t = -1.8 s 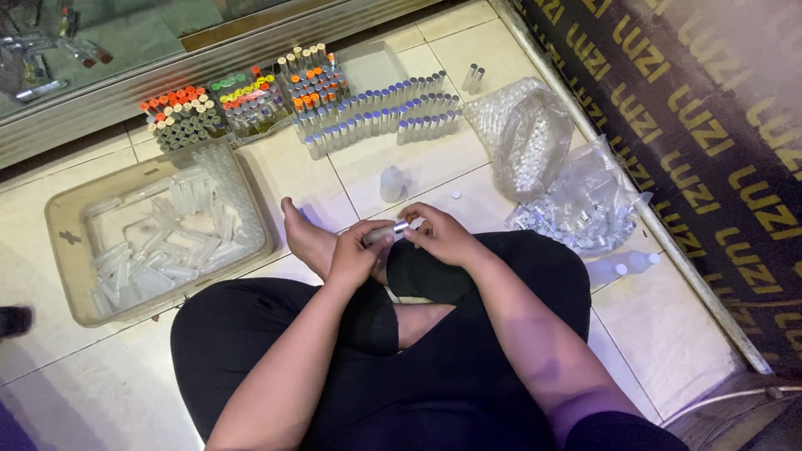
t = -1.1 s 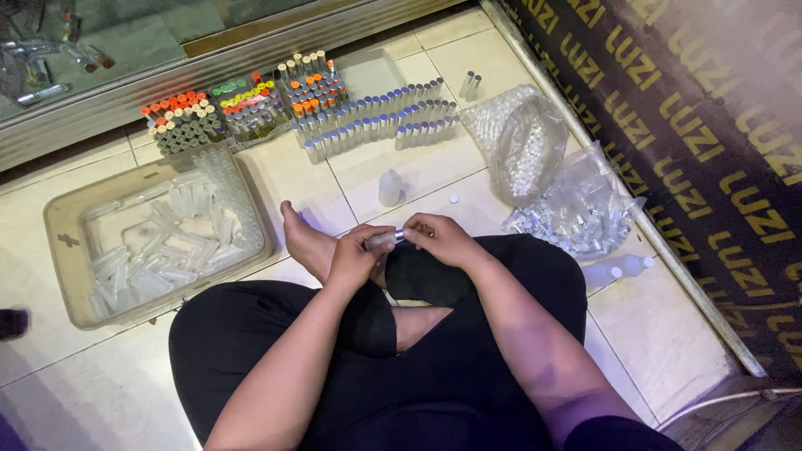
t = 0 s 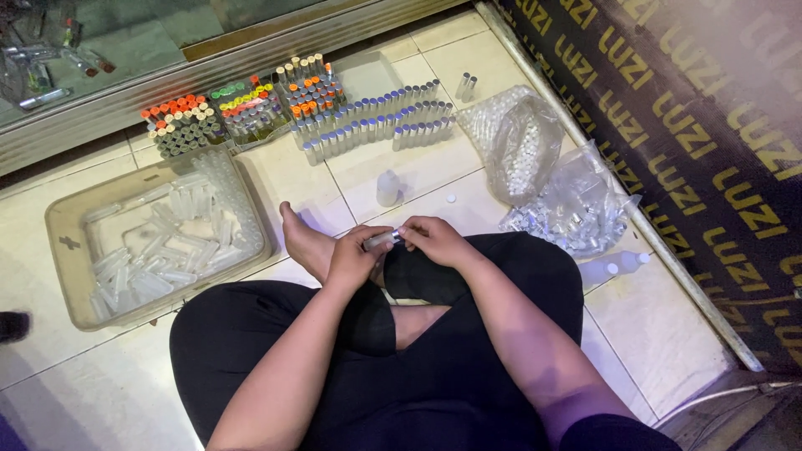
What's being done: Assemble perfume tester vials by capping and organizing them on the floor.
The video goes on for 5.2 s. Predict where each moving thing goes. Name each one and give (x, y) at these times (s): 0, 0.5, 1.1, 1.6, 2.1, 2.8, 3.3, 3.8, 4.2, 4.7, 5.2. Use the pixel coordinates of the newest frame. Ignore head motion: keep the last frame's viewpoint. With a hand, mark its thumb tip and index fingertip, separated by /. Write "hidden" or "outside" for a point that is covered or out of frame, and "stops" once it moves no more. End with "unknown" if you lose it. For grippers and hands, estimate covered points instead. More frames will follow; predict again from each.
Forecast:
clear glass vial: (381, 241) (381, 241) (384, 241) (414, 216) (397, 128) (391, 145) stops
silver vial cap: (397, 234) (396, 235) (404, 236) (431, 212) (398, 121) (394, 129) stops
left hand: (392, 245)/(393, 229) (394, 246)/(394, 229) (396, 248)/(394, 229) (383, 237)/(376, 221) (374, 222)/(372, 221) (375, 220)/(375, 222) (372, 219)/(372, 222) (363, 230)/(363, 222) (356, 251)/(349, 239) (328, 250)/(312, 240) (228, 228)/(216, 235)
right hand: (402, 229)/(399, 236) (397, 235)/(394, 245) (396, 241)/(394, 237) (426, 221)/(426, 209) (409, 141)/(408, 132) (398, 145)/(395, 140) (411, 125)/(410, 117) (455, 213)/(450, 204) (447, 229)/(445, 219) (443, 231)/(447, 221) (438, 227)/(446, 228)

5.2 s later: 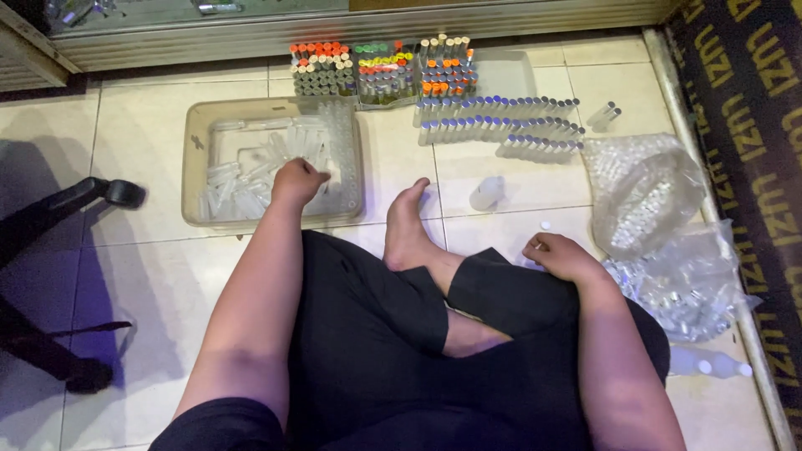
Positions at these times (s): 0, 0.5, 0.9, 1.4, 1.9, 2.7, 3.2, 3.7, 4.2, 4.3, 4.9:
clear glass vial: hidden hidden (307, 169) (367, 171) (443, 195) (444, 194) (453, 196) stops
left hand: (328, 178)/(314, 179) (320, 193)/(313, 190) (313, 173)/(302, 166) (372, 182)/(373, 164) (458, 203)/(449, 192) (457, 200)/(456, 198) (472, 198)/(467, 198) (474, 191)/(468, 194) stops
right hand: (523, 250)/(529, 253) (521, 242)/(525, 245) (526, 234)/(529, 238) (528, 237)/(530, 237) (490, 211)/(508, 181) (479, 206)/(492, 183) (475, 207)/(488, 178) (484, 205)/(488, 166) (488, 202)/(488, 166) stops

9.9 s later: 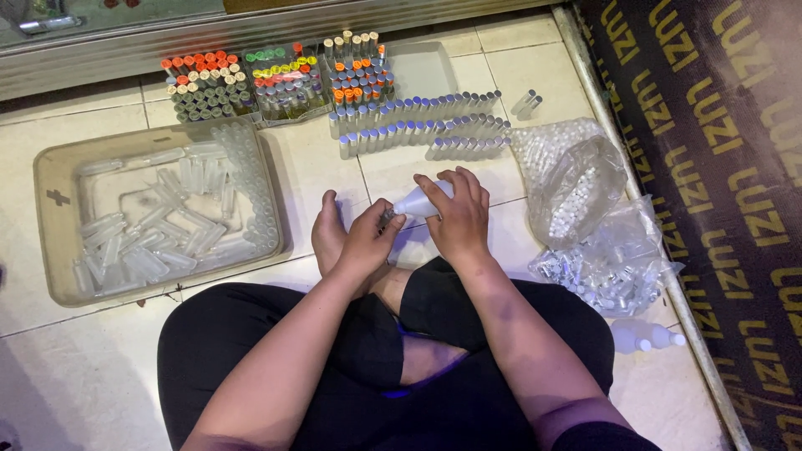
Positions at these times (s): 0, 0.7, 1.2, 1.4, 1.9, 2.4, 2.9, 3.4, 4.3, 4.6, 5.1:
right hand: (434, 211)/(416, 181) (434, 212)/(416, 180) (434, 212)/(417, 180) (434, 211)/(416, 180) (433, 212)/(417, 181) (434, 210)/(417, 180) (434, 211)/(417, 181) (433, 211)/(417, 181) (434, 211)/(418, 180) (431, 213)/(418, 181) (408, 216)/(419, 179)

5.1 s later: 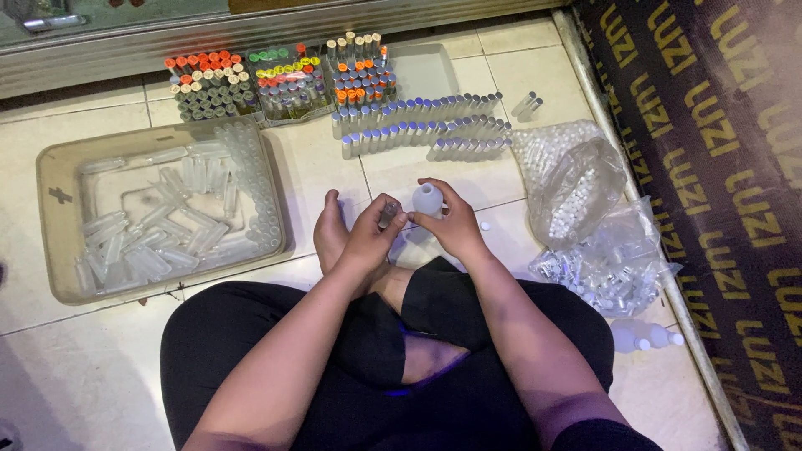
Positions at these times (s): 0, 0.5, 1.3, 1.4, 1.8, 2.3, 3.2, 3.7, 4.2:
clear glass vial: (387, 215) (386, 212) (376, 225) (382, 230) (402, 249) (410, 249) (400, 247) (407, 263) (415, 273)
small white vial plug: hidden hidden hidden hidden hidden hidden (584, 205) (427, 264) (430, 269)
left hand: (405, 212)/(401, 215) (402, 212)/(402, 212) (394, 227)/(395, 218) (399, 234)/(400, 225) (423, 257)/(424, 248) (430, 258)/(430, 250) (415, 250)/(415, 245) (423, 268)/(422, 260) (436, 276)/(433, 276)
right hand: (410, 215)/(422, 178) (414, 211)/(425, 186) (449, 229)/(452, 206) (466, 228)/(468, 215) (575, 215)/(576, 201) (550, 207)/(561, 192) (581, 207)/(583, 199) (425, 265)/(424, 253) (435, 269)/(431, 265)

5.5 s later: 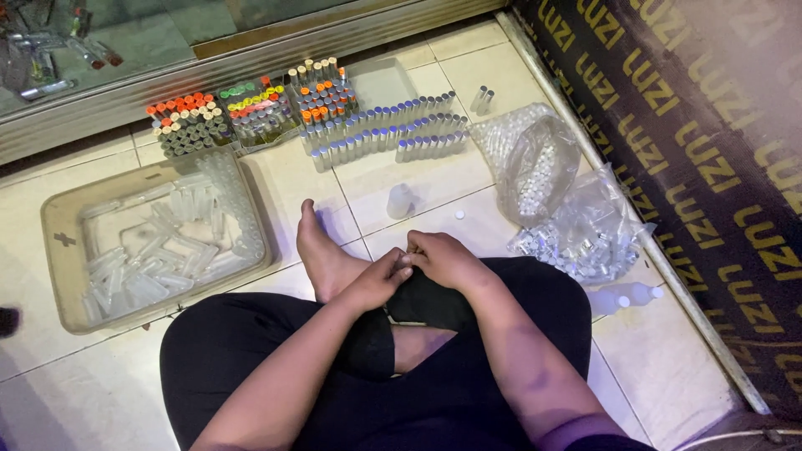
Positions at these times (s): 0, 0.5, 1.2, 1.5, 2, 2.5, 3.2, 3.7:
clear glass vial: (400, 264) (397, 267) (389, 252) (378, 242) stops
small white vial plug: (406, 257) (402, 260) (395, 244) (383, 234) stops
left hand: (412, 271)/(407, 267) (404, 272)/(399, 273) (397, 251)/(394, 248) (386, 242)/(389, 245) (389, 241)/(390, 245) stops
right hand: (410, 258)/(410, 254) (401, 260)/(411, 264) (395, 244)/(405, 250) (413, 242)/(396, 223) (416, 253)/(387, 230) (431, 245)/(400, 221) (421, 252)/(388, 229) (421, 253)/(387, 230)

